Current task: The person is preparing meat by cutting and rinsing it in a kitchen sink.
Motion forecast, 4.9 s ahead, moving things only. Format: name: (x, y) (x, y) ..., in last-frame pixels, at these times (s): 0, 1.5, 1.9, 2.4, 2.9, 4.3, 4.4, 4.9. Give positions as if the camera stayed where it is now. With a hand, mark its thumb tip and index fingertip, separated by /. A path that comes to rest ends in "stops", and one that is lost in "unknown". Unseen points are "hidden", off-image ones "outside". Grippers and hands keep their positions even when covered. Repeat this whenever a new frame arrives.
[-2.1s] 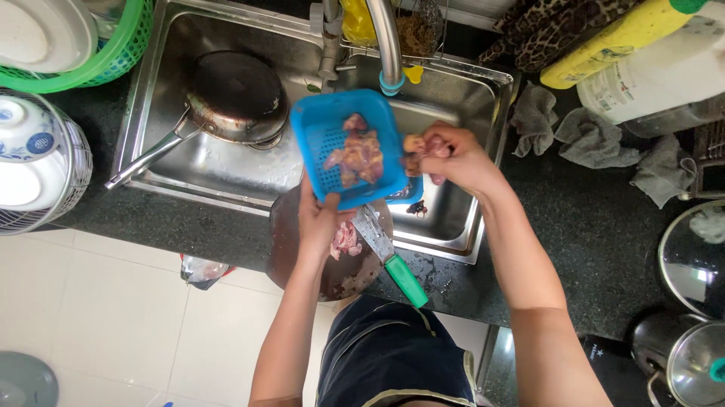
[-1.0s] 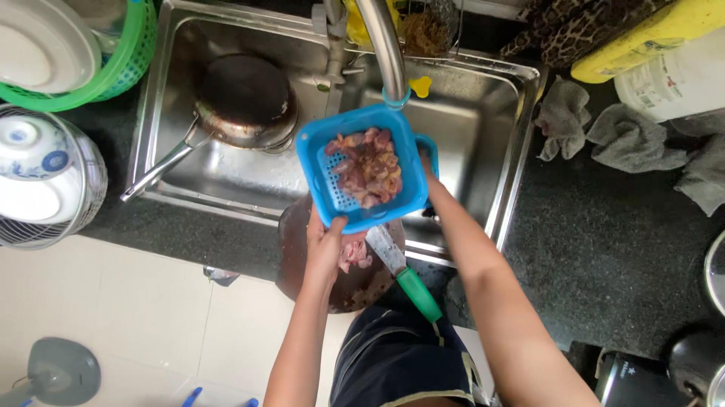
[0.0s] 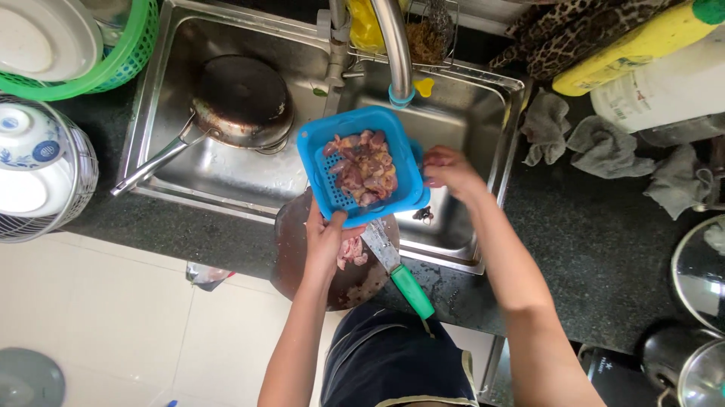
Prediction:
left hand: (343, 211)/(335, 186) (345, 215)/(341, 193) (344, 212)/(340, 193) (346, 213)/(342, 194) (348, 212)/(341, 186) (352, 216)/(347, 196) stops
right hand: (424, 174)/(422, 159) (378, 167)/(373, 161) (379, 174)/(377, 167) (406, 180)/(406, 172) (381, 183)/(374, 160) (389, 187)/(394, 181) (404, 179)/(407, 174) (428, 152)/(424, 139)

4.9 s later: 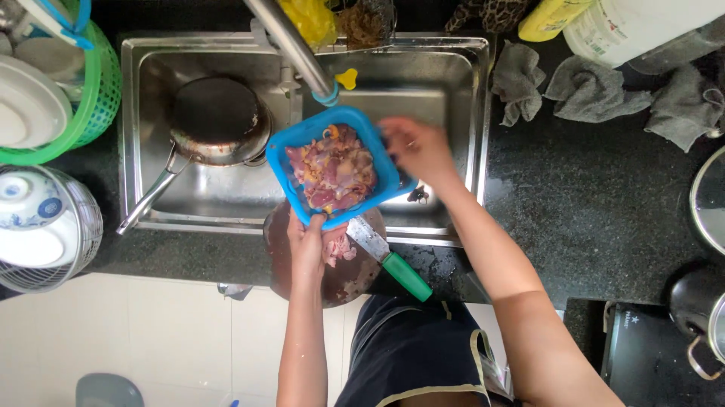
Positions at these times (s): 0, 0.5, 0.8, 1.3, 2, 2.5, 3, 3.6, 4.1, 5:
blue plastic colander: (332, 167) (334, 169) (334, 167) (332, 164) (322, 170) (316, 175) (275, 175) (273, 176) (278, 176) (282, 175)
blue plastic basin: (402, 175) (396, 156) (397, 146) (402, 136) (389, 134) (385, 156) (376, 159) (376, 159) (371, 162) (402, 128)
raw meat pieces: (333, 170) (334, 171) (333, 169) (332, 165) (322, 169) (318, 175) (282, 175) (279, 176) (281, 176) (287, 175)
left hand: (321, 215)/(314, 194) (322, 215)/(315, 193) (322, 212)/(315, 191) (322, 212)/(316, 191) (312, 219)/(306, 199) (307, 223)/(300, 201) (275, 224)/(262, 201) (271, 222)/(257, 200) (274, 222)/(260, 200) (280, 222)/(268, 199)
right hand: (391, 136)/(384, 123) (405, 168)/(410, 165) (410, 150)/(416, 158) (421, 147)/(415, 124) (414, 148)/(413, 138) (401, 168)/(409, 154) (303, 97)/(299, 67) (322, 102)/(320, 92) (363, 130)/(357, 134) (406, 137)/(389, 103)

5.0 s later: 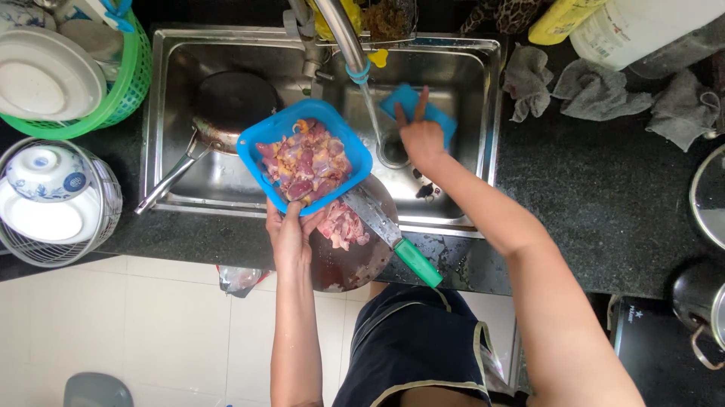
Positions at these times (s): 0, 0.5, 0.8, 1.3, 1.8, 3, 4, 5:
blue plastic colander: (304, 157) (308, 156) (323, 168) (415, 177) (437, 137) (416, 114) (394, 127) (464, 150)
blue plastic basin: (419, 118) (390, 147) (391, 146) stops
raw meat pieces: (305, 162) (308, 160) (322, 173) (415, 176) (443, 136) (385, 149) stops
left hand: (299, 202)/(289, 181) (303, 203)/(292, 182) (311, 213)/(302, 189) (380, 211)/(376, 186) (348, 257)/(350, 239) (315, 277)/(319, 261) (292, 253)/(294, 240) (312, 70)/(322, 67)
right hand: (417, 134)/(402, 100) (408, 166)/(414, 142) (410, 164)/(419, 144) (460, 186)/(445, 173) (449, 157)/(479, 122) (431, 149)/(452, 98) (407, 153)/(417, 134) (471, 184)/(508, 156)

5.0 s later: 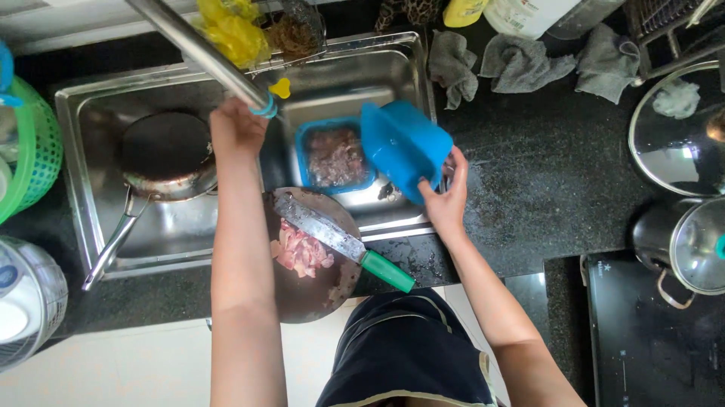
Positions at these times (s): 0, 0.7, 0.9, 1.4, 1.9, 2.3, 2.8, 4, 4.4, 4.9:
blue plastic colander: (407, 149) (287, 172) (252, 173) (247, 166) (245, 164) (243, 166) (236, 167) (263, 170) (262, 166) (258, 166)
raw meat pieces: (335, 156) (336, 154) (336, 154) (341, 154) (346, 150) (346, 153) (338, 150) (281, 164) stops
metal faucet lever: (240, 106) (246, 94) stops
left hand: (234, 100)/(244, 94) (275, 210)/(261, 186) (244, 208)/(227, 197) (238, 203)/(226, 195) (236, 201)/(225, 192) (233, 202)/(218, 192) (242, 203)/(200, 197) (260, 213)/(226, 195) stops
right hand: (421, 181)/(450, 147) (364, 139)/(351, 143) (342, 159)/(339, 137) (346, 152)/(338, 139) (333, 183)/(324, 142) (337, 163)/(335, 150) (344, 157)/(338, 143) (333, 161)/(337, 126) (331, 173)/(329, 147) (346, 162)/(341, 153)

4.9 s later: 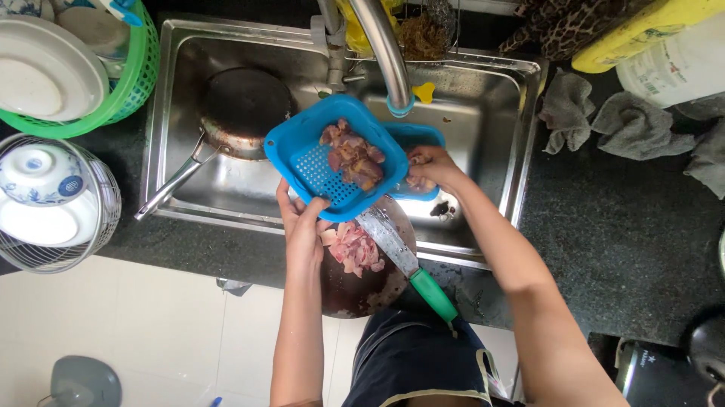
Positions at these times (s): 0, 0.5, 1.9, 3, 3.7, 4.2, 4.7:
blue plastic colander: (336, 156) (364, 168) (353, 164) (370, 175) (358, 173) stops
raw meat pieces: (353, 155) (374, 158) (360, 164) (372, 177) (364, 173) stops
left hand: (324, 202)/(291, 173) (350, 212)/(316, 174) (339, 210)/(310, 180) (351, 217)/(323, 181) (337, 218)/(315, 188) stops
right hand: (410, 173)/(408, 162) (382, 190)/(373, 174) (390, 177)/(391, 163) (418, 160)/(406, 147) (380, 172)/(394, 155) (385, 182)/(391, 150) (378, 183)/(380, 161)

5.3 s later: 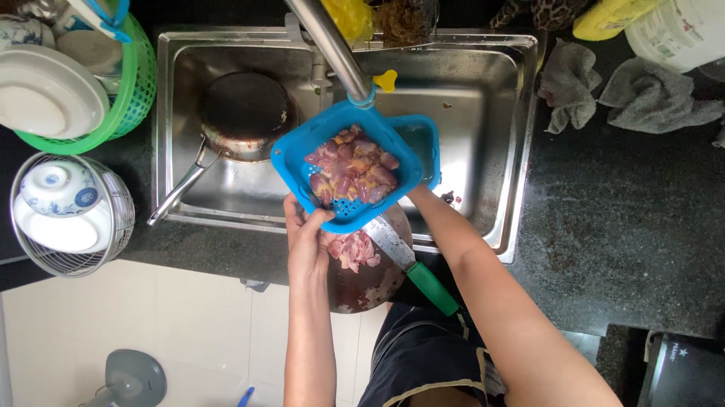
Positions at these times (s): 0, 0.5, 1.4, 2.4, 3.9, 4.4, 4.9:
blue plastic colander: (347, 165) (339, 167) (358, 180) (351, 189) (355, 207) (390, 208) (468, 225)
blue plastic basin: (416, 150) (416, 150) (416, 147) (434, 181) (471, 168) (488, 183) (524, 210)
raw meat pieces: (352, 167) (342, 168) (360, 185) (355, 193) (363, 214) (395, 215) (471, 230)
left hand: (329, 213)/(306, 187) (326, 213)/(297, 180) (338, 223)/(316, 190) (331, 235)/(308, 202) (333, 252)/(310, 215) (362, 250)/(341, 210) (421, 256)/(416, 212)
right hand: (380, 180)/(378, 157) (420, 171)/(420, 161) (436, 162)/(447, 145) (458, 174)/(439, 152) (498, 207)/(485, 174) (511, 219)/(523, 183) (524, 241)/(530, 213)

